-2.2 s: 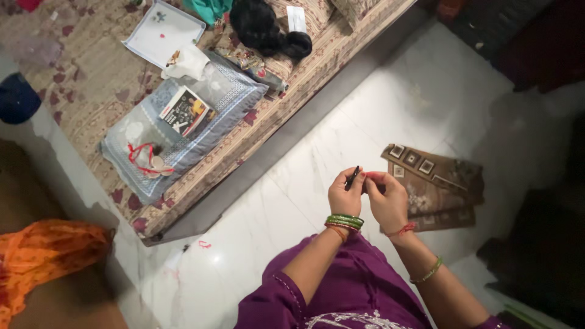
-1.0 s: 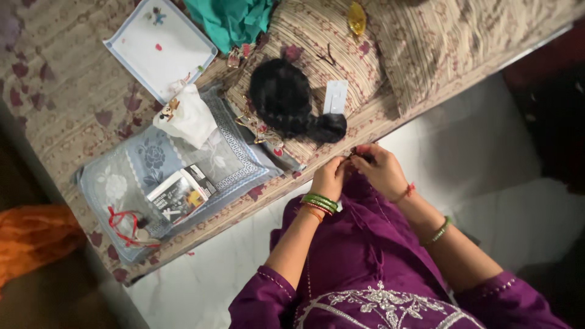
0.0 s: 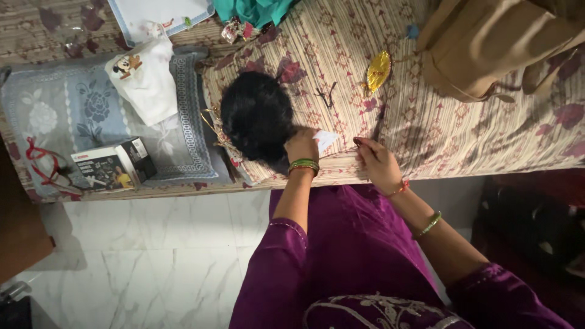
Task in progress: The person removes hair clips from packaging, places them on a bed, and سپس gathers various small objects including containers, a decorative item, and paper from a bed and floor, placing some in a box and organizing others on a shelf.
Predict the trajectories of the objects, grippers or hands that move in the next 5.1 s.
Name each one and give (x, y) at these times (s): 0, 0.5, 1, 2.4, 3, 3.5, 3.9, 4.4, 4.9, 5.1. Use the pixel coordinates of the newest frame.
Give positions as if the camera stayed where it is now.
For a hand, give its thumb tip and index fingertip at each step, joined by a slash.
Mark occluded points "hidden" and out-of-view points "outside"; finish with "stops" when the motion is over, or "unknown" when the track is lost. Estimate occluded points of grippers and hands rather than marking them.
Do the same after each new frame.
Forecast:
white packaging card: (324, 140) (379, 139) (364, 185) (288, 82) (293, 93) (278, 116) (260, 132) (295, 118) (289, 112) (292, 105)
black snap hair clip: (359, 144) (358, 138) (355, 126) (395, 161) (391, 163) (391, 166) (385, 177) (418, 147) (387, 198) (339, 155)
left hand: (319, 138)/(316, 128) (361, 167)/(374, 166) (332, 156)/(343, 148) (306, 153)/(307, 121) (294, 146)/(303, 126) (310, 151)/(316, 132) (303, 168)/(303, 137) (305, 143)/(317, 123) (299, 133)/(312, 118) (296, 122)/(318, 116)
right hand: (363, 147)/(359, 139) (426, 130)/(418, 125) (373, 130)/(362, 134) (362, 140)/(357, 139) (356, 149)/(342, 139) (355, 151)/(353, 139) (353, 163)/(354, 145) (385, 120)/(371, 100) (365, 174)/(371, 162) (344, 170)/(347, 158)

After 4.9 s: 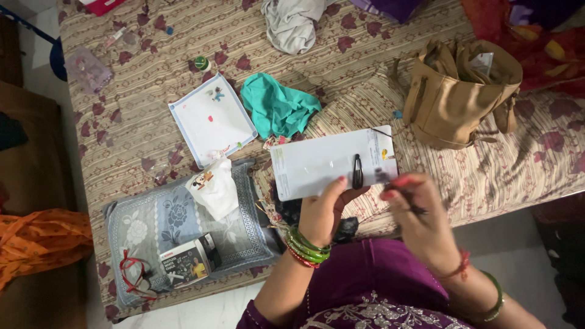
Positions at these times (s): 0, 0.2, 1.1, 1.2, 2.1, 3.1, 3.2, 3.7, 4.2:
white packaging card: (334, 163) (333, 160) (352, 173) (356, 175) (350, 176) (350, 162) (347, 160) (351, 153) (350, 158)
black snap hair clip: (413, 207) (371, 188) (370, 179) (375, 181) (375, 182) (374, 174) (369, 172) (375, 162) (374, 168)
black snap hair clip: hidden (401, 207) hidden hidden hidden (414, 170) (413, 170) stops
left hand: (341, 178)/(346, 168) (337, 172)/(349, 168) (361, 182)/(363, 174) (363, 185)/(363, 169) (368, 190)/(368, 173) (342, 179)/(360, 181) (338, 176)/(355, 177) (344, 167)/(356, 165) (347, 171)/(355, 172)
right hand: (392, 196)/(393, 185) (377, 197)/(376, 188) (395, 187)/(397, 174) (395, 190)/(393, 162) (382, 178)/(383, 170) (388, 178)/(401, 150) (405, 177)/(400, 163) (380, 179)/(398, 160) (419, 175)/(403, 152)

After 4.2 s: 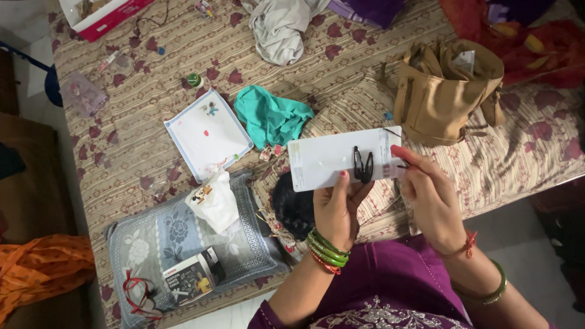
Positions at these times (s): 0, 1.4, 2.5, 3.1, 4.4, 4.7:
white packaging card: (345, 159) (316, 215) (266, 227) (246, 207) (306, 217) (318, 213)
black snap hair clip: (368, 167) (332, 232) (278, 242) (257, 222) (328, 227) (340, 223)
black snap hair clip: (402, 167) (359, 227) (310, 239) (280, 215) (354, 202) (367, 197)
left hand: (342, 172)/(350, 173) (320, 232)/(334, 221) (293, 233)/(297, 227) (266, 224)/(274, 218) (347, 231)/(348, 225) (360, 228)/(361, 221)
right hand: (412, 170)/(395, 149) (366, 225)/(372, 218) (316, 238)/(312, 230) (354, 177)/(352, 174) (414, 187)/(414, 184) (482, 178)/(480, 173)

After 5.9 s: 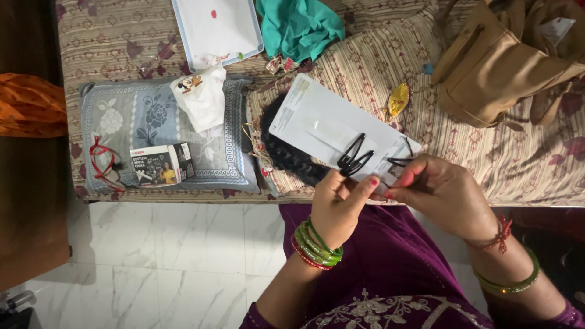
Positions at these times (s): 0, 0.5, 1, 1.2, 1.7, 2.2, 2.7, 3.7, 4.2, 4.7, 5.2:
white packaging card: (343, 133) (342, 143) (301, 172) (300, 165) (305, 161) (325, 149) (313, 141) (325, 151) (304, 177) (309, 167) (312, 179)
black snap hair clip: (357, 164) (347, 161) (313, 187) (310, 180) (319, 174) (335, 164) (331, 163) (341, 171) (324, 195) (322, 187) (321, 199)
black snap hair clip: (400, 162) (383, 160) (343, 182) (338, 170) (344, 166) (365, 156) (368, 152) (381, 165) (356, 188) (357, 184) (352, 199)
thin black bobby pin: (384, 184) (374, 178) (337, 198) (335, 181) (346, 168) hidden hidden hidden hidden hidden hidden
left hand: (371, 181)/(368, 174) (356, 175)/(358, 170) (327, 197)/(327, 194) (323, 188)/(323, 185) (331, 182)/(329, 178) (348, 173)/(349, 172) (350, 175)/(348, 165) (359, 185)/(359, 186) (339, 209)/(344, 205) (339, 206)/(343, 203) (335, 214)/(340, 212)
right hand: (396, 190)/(403, 183) (386, 194)/(384, 179) (347, 202)/(342, 193) (342, 193)/(338, 186) (404, 177)/(402, 174) (423, 162)/(423, 157) (377, 186)/(373, 179) (382, 194)/(377, 190) (356, 217)/(350, 212) (355, 212)/(347, 210) (347, 220)/(341, 208)

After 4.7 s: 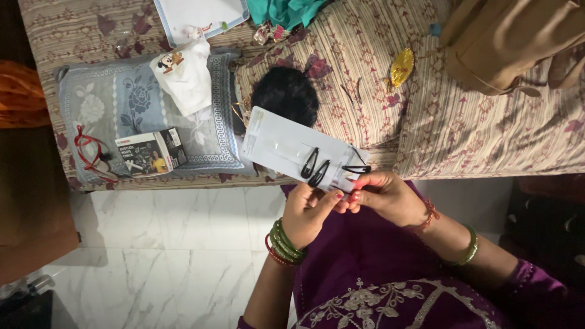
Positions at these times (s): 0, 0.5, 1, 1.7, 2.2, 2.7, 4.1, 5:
white packaging card: (304, 152) (308, 162) (292, 160) (233, 192) (191, 214) (331, 129) (205, 92) (201, 81)
black snap hair clip: (319, 174) (319, 184) (308, 174) (241, 205) (195, 233) (327, 149) (212, 101) (210, 93)
black snap hair clip: (356, 169) (352, 182) (329, 164) (261, 203) (218, 241) (342, 163) (228, 107) (216, 92)
red ornament with peacock feather: hidden hidden hidden hidden hidden hidden (274, 37) outside
pearl and red jewel ornament bunch with pink bangles: (269, 34) (269, 34) (269, 34) (269, 34) (269, 34) (269, 34) (269, 34) (250, 3)
left hand: (338, 194)/(342, 189) (334, 200)/(339, 197) (321, 182)/(322, 180) (255, 209)/(246, 198) (199, 235)/(207, 231) (330, 158)/(326, 151) (223, 112)/(203, 108) (232, 121)/(217, 99)
right hand: (355, 197)/(346, 195) (347, 205)/(340, 192) (350, 101)/(356, 84) (287, 173)/(283, 162) (243, 205)/(246, 200) (384, 107)/(398, 93) (275, 45)/(286, 44) outside

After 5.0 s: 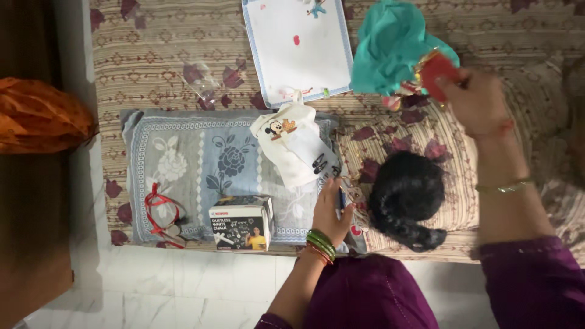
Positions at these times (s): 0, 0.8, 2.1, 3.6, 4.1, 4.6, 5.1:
red ornament with peacock feather: (437, 73) outside (178, 301) outside outside outside outside
pearl and red jewel ornament bunch with pink bangles: (402, 96) outside outside outside outside outside outside
left hand: (351, 204)/(336, 179) (396, 313)/(398, 289) outside outside outside outside outside
right hand: (440, 83)/(444, 85) outside (177, 307)/(187, 297) outside outside outside outside

